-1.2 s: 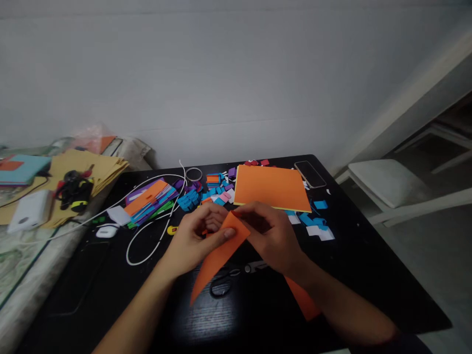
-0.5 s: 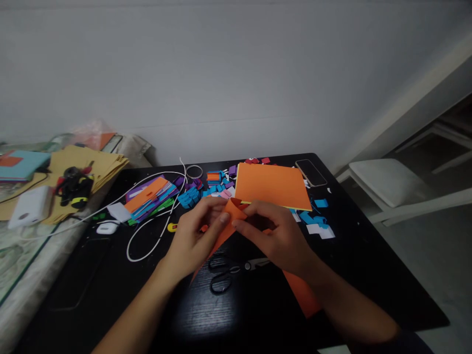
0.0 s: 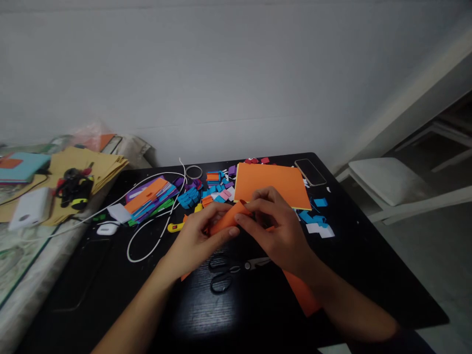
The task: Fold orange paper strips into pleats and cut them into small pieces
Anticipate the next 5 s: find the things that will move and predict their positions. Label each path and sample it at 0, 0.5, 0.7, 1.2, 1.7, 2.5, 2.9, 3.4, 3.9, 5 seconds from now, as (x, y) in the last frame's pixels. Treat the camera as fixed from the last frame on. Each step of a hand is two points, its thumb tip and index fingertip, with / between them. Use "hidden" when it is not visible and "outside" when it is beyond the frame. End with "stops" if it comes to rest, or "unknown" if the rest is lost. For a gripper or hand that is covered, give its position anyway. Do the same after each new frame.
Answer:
folded orange paper triangle: (223, 227) (214, 248) (215, 243) (213, 244) (213, 243) (215, 246) (213, 251) (211, 248) (212, 253) (212, 255)
left hand: (238, 228)/(236, 214) (237, 226)/(235, 221) (233, 220)/(232, 220) (231, 219)/(225, 221) (233, 223)/(223, 220) (229, 220)/(226, 222) (228, 218)/(225, 223) (223, 215)/(217, 224) (228, 222)/(224, 230) (229, 224)/(224, 232)
right hand: (237, 215)/(238, 216) (233, 218)/(241, 209) (231, 222)/(239, 210) (232, 220)/(234, 214) (233, 222)/(235, 213) (231, 224)/(231, 217) (229, 225)/(230, 219) (231, 227)/(230, 216) (230, 231)/(229, 225) (230, 233)/(230, 228)

